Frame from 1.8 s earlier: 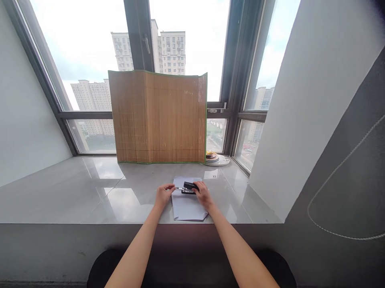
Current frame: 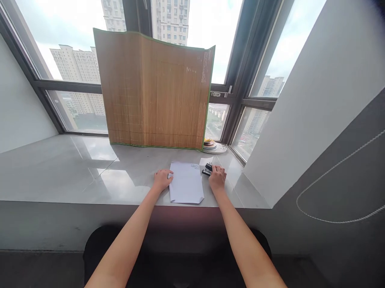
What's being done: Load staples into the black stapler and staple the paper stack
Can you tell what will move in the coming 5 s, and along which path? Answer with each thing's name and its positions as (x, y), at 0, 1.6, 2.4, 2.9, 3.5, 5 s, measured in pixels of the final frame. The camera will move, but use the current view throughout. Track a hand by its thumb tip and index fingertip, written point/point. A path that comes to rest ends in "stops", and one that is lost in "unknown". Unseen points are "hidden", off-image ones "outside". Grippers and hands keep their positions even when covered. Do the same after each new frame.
white paper stack: (186, 182) hidden (188, 191) stops
right hand: (213, 172)/(210, 165) (207, 173)/(202, 165) (205, 174)/(200, 165) (206, 172)/(201, 165) (203, 174)/(199, 164) (200, 176)/(196, 168)

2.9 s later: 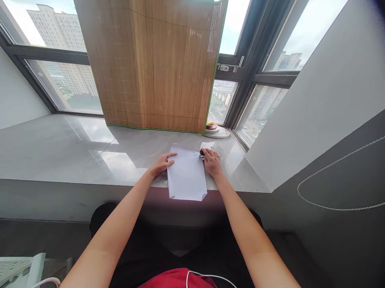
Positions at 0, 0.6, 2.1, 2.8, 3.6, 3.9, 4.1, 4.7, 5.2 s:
left hand: (176, 162)/(178, 154) (176, 162)/(178, 155) (176, 163)/(178, 155) (192, 166)/(195, 163) (196, 169)/(200, 162) stops

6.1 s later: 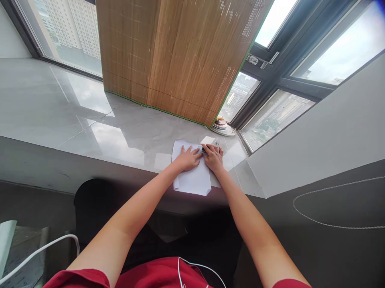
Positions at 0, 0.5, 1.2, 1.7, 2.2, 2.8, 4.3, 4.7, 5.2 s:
black stapler: (206, 150) (210, 148) (216, 150) (191, 147) (218, 158) stops
left hand: (200, 161)/(204, 154) (200, 160)/(203, 155) (189, 144)/(190, 142) (151, 138)/(146, 133) stops
right hand: (208, 155)/(202, 144) (214, 152)/(211, 141) (218, 152)/(221, 148) (193, 150)/(196, 150) (222, 156)/(225, 163) unknown

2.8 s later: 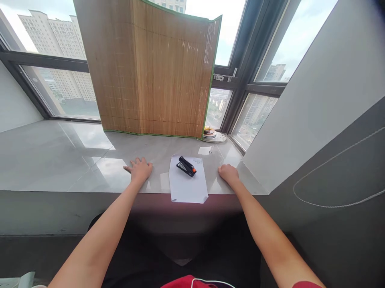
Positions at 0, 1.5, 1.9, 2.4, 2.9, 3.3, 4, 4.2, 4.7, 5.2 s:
black stapler: (186, 166) (186, 166) (186, 166) (186, 166) (186, 166) (202, 166) (145, 164) stops
white paper stack: (188, 179) (188, 179) (188, 179) (188, 179) (188, 179) (203, 178) (146, 177) stops
left hand: (148, 163)/(143, 161) (148, 163)/(143, 161) (148, 163)/(143, 161) (148, 163)/(143, 161) (148, 164)/(144, 161) (119, 167)/(112, 164) (117, 167)/(114, 165) (118, 168)/(114, 165) (117, 167)/(114, 165) (131, 171)/(132, 164)

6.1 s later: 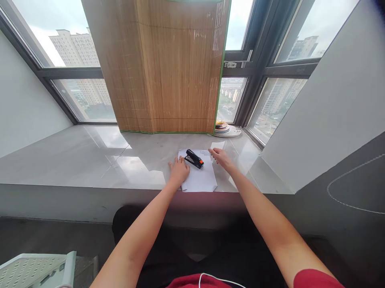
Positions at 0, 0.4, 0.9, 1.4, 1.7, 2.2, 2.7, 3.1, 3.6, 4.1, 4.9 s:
black stapler: (194, 158) (197, 159) (197, 159) (198, 159) (198, 159) (198, 159) (188, 175) (183, 172) (200, 165) (197, 163) (197, 163)
left hand: (186, 164)/(185, 158) (186, 165)/(185, 158) (178, 172)/(184, 168) (179, 178)/(179, 178) (178, 185)/(182, 175) (178, 189)/(182, 174) (181, 186)/(181, 167) (181, 186)/(181, 166) (181, 187)/(182, 169) (176, 189)/(179, 172) (178, 163)/(181, 160)
right hand: (207, 151)/(212, 157) (200, 163)/(198, 159) (203, 162)/(200, 155) (203, 162)/(200, 156) (202, 162)/(200, 156) (203, 162)/(201, 156) (193, 178)/(191, 173) (189, 175)/(185, 170) (203, 169)/(201, 165) (199, 166)/(199, 161) (211, 159)/(211, 166)

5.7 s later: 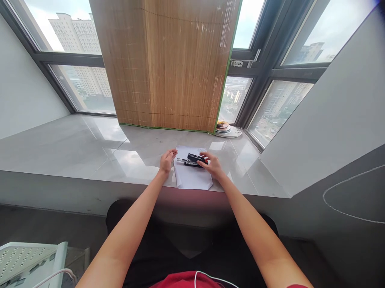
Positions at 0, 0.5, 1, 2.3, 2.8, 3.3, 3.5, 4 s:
black stapler: (196, 161) (180, 154) (187, 156) (197, 162) stops
small strip of staples: hidden hidden (167, 158) hidden (223, 144) stops
left hand: (173, 153)/(176, 151) (163, 154)/(168, 150) (165, 155)/(168, 150) (179, 156)/(180, 154) (175, 156)/(170, 161) (170, 152)/(169, 153) (164, 143)/(163, 142) (170, 146)/(170, 147)
right hand: (199, 161)/(199, 156) (187, 158)/(181, 156) (191, 158)/(186, 155) (195, 150)/(193, 152) (223, 145)/(223, 144) (227, 157)/(226, 156) stops

